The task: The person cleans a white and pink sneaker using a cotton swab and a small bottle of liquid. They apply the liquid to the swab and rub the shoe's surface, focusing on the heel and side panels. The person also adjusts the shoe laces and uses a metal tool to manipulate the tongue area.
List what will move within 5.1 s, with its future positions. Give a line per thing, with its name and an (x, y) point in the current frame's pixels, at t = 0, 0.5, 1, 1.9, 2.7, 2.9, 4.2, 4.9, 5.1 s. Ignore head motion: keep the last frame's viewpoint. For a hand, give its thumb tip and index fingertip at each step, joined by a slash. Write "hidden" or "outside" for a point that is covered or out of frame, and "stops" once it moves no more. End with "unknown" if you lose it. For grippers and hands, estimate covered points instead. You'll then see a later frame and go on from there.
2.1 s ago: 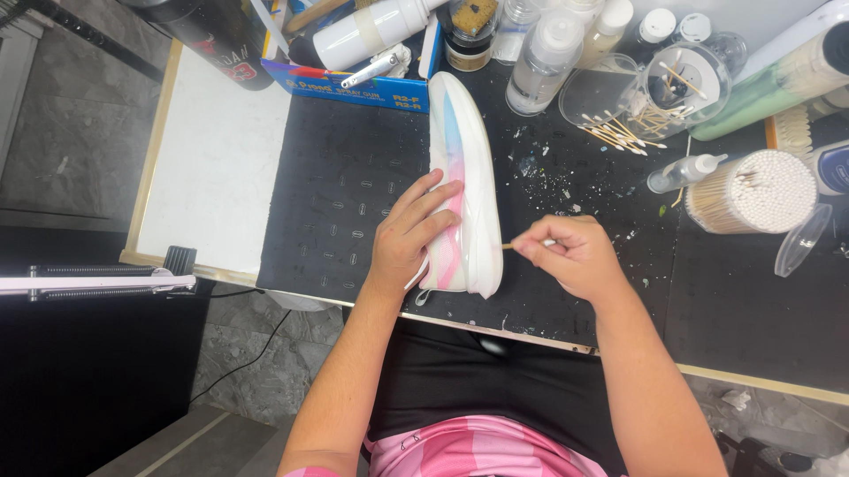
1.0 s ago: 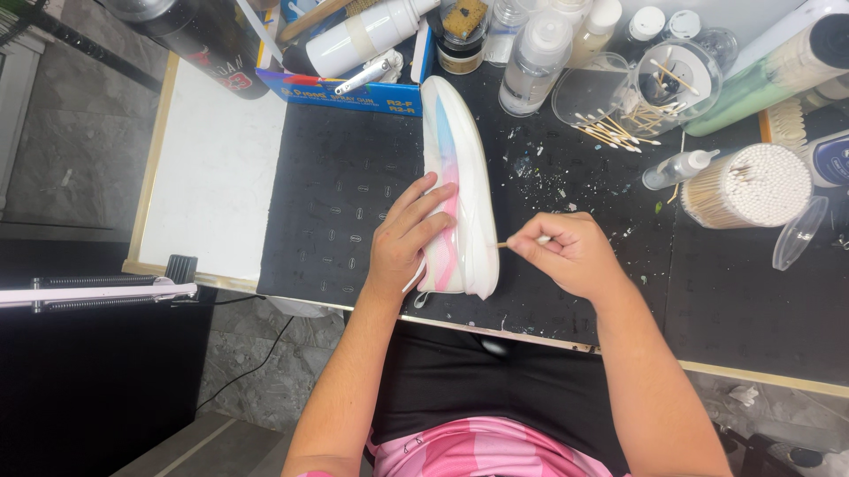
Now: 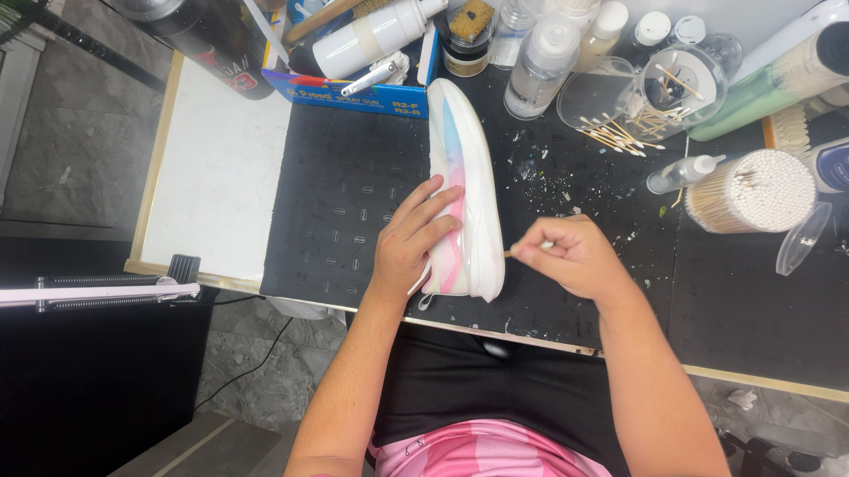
white and pink sneaker: (466, 191) (466, 190) (466, 191) (467, 191) (466, 189) (466, 190) (492, 184) stops
wooden cotton swab: (523, 250) (524, 246) (525, 257) (525, 255) (580, 241) (590, 244) (608, 248) (575, 202) (577, 198)
small clear dropper bottle: (681, 174) (681, 174) (681, 174) (681, 174) (681, 174) (681, 174) (681, 174) (690, 173) (678, 191)
left hand: (450, 228)/(454, 223) (453, 229)/(455, 223) (452, 226)/(455, 223) (453, 228)/(457, 223) (453, 223)/(453, 223) (452, 223)/(452, 222) (585, 258)/(595, 241) (563, 208)/(560, 199) (564, 206)/(558, 198)
right hand: (519, 249)/(523, 255) (521, 250)/(526, 253) (519, 257)/(524, 261) (521, 254)/(522, 257) (567, 243)/(580, 234) (576, 248)/(591, 238) (590, 247)/(592, 243) (665, 178)/(723, 161) (656, 191)/(703, 181)

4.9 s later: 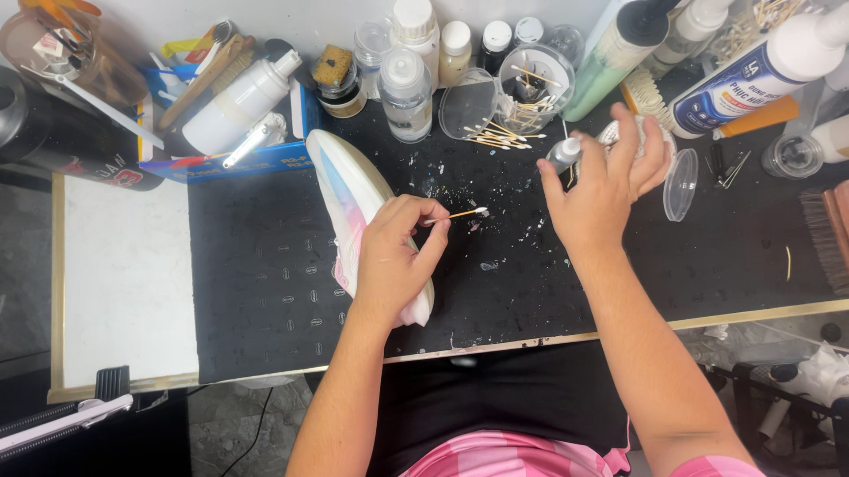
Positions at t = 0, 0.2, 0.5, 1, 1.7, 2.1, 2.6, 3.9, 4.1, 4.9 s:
wooden cotton swab: (455, 216) (455, 213) (453, 212) (452, 212) (454, 210) (453, 211) (448, 209) (502, 208) (534, 155) (446, 253)
small clear dropper bottle: (562, 155) (551, 176) (540, 202) (531, 201) (532, 199) (532, 201) (518, 171) (470, 152) stops
left hand: (446, 225)/(441, 218) (446, 222)/(439, 217) (445, 223)/(438, 218) (445, 223)/(438, 216) (446, 222)/(439, 215) (446, 221)/(439, 215) (442, 219)/(434, 214) (499, 230)/(492, 219) (442, 241)/(425, 222) (336, 256)/(324, 241)
right hand: (540, 167)/(577, 140) (528, 184)/(561, 164) (522, 225)/(537, 179) (524, 220)/(526, 191) (523, 216)/(526, 191) (525, 218)/(527, 194) (496, 189)/(519, 152) (508, 208)/(501, 215) (538, 153)/(536, 158) (454, 259)/(450, 248)

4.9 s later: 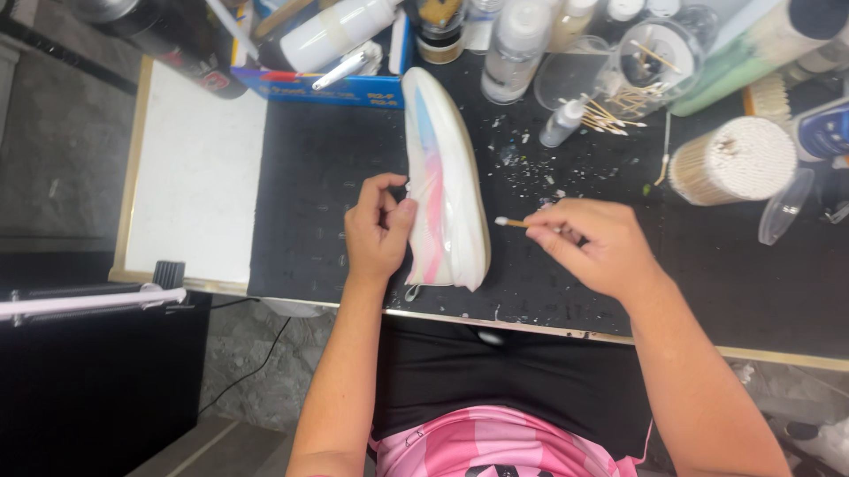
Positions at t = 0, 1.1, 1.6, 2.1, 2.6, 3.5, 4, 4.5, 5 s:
wooden cotton swab: (531, 224) (505, 233) (510, 244) (509, 258) (505, 241) (515, 235) (519, 256) (521, 249) (518, 247)
left hand: (410, 201)/(401, 183) (424, 214)/(406, 187) (442, 230)/(407, 190) (441, 232)/(406, 193) (441, 233)/(406, 194) (446, 261)/(421, 191) (439, 249)/(417, 194) stops
right hand: (538, 232)/(537, 219) (502, 244)/(504, 236) (506, 252)/(507, 247) (501, 265)/(507, 261) (500, 253)/(496, 243) (511, 242)/(510, 240) (512, 258)/(516, 257) stops

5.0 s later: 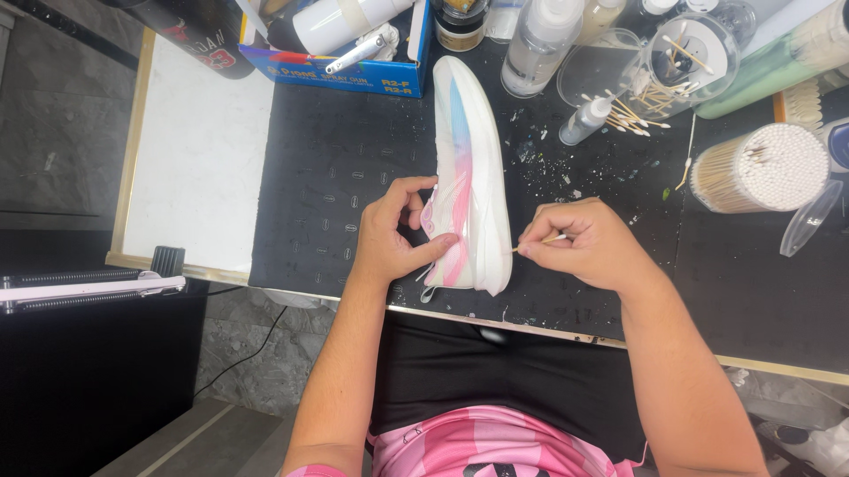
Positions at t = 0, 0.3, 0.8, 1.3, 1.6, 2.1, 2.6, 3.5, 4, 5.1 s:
white and pink sneaker: (470, 178) (468, 178) (465, 183) (441, 182) (435, 188) (436, 192) (445, 198) (457, 209) stops
wooden cotton swab: (535, 244) (534, 235) (620, 212) (709, 136) hidden hidden hidden hidden hidden hidden
left hand: (455, 240)/(433, 184) (454, 240)/(432, 183) (459, 254)/(423, 214) (424, 266)/(425, 246) (400, 263)/(399, 240) (397, 259)/(381, 237) (455, 269)/(455, 248) (501, 237)/(508, 201) (495, 238)/(504, 202) (491, 240)/(498, 203)
right hand: (525, 248)/(528, 249) (527, 244)/(528, 241) (605, 210)/(612, 203) (697, 141)/(698, 139) (671, 121)/(694, 82) (493, 213)/(500, 168) (490, 244)/(490, 215) (520, 235)/(511, 225) (513, 239)/(540, 219) (508, 247)/(517, 227)

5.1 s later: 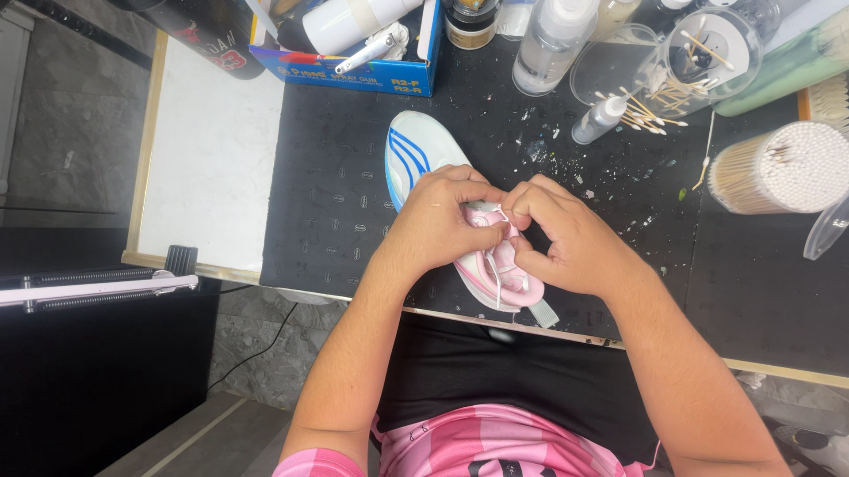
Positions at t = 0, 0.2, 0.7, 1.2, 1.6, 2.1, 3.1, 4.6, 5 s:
left hand: (498, 238)/(506, 201) (498, 237)/(505, 200) (496, 234)/(502, 201) (497, 231)/(503, 197) (499, 233)/(504, 199) (502, 230)/(506, 197) (502, 238)/(501, 208) (516, 231)/(517, 215) (516, 231)/(512, 219)
right hand: (515, 246)/(525, 226) (513, 246)/(526, 224) (509, 244)/(524, 226) (509, 246)/(518, 223) (510, 243)/(519, 223) (525, 228)/(543, 211) (508, 247)/(493, 234) (525, 232)/(520, 220) (533, 232)/(524, 216)

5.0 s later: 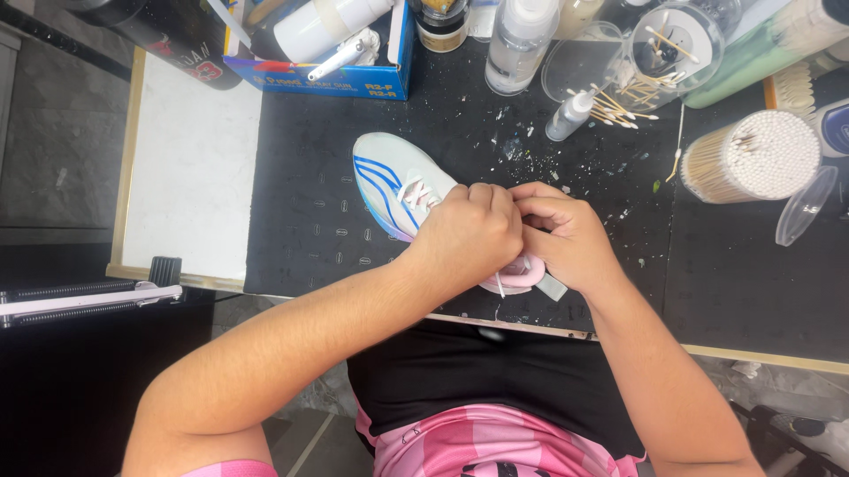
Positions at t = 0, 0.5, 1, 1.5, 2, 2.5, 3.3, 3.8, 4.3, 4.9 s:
white and pink sneaker: (442, 213) (449, 212) (445, 217) (446, 216) (455, 213) (465, 227) stops
metal nail clipper: (338, 58) (338, 58) (338, 58) (414, 102) (514, 158) (529, 225) stops
left hand: (492, 230)/(487, 217) (508, 216)/(504, 206) (485, 226)/(484, 207) (481, 228)/(492, 207) (486, 211)/(486, 199) (494, 206)/(488, 194) stops
right hand: (509, 229)/(500, 214) (515, 224)/(509, 211) (492, 178)/(492, 176) (331, 74)/(323, 53) (498, 181)/(529, 96) (508, 222)/(535, 189) (505, 224)/(532, 201) stops

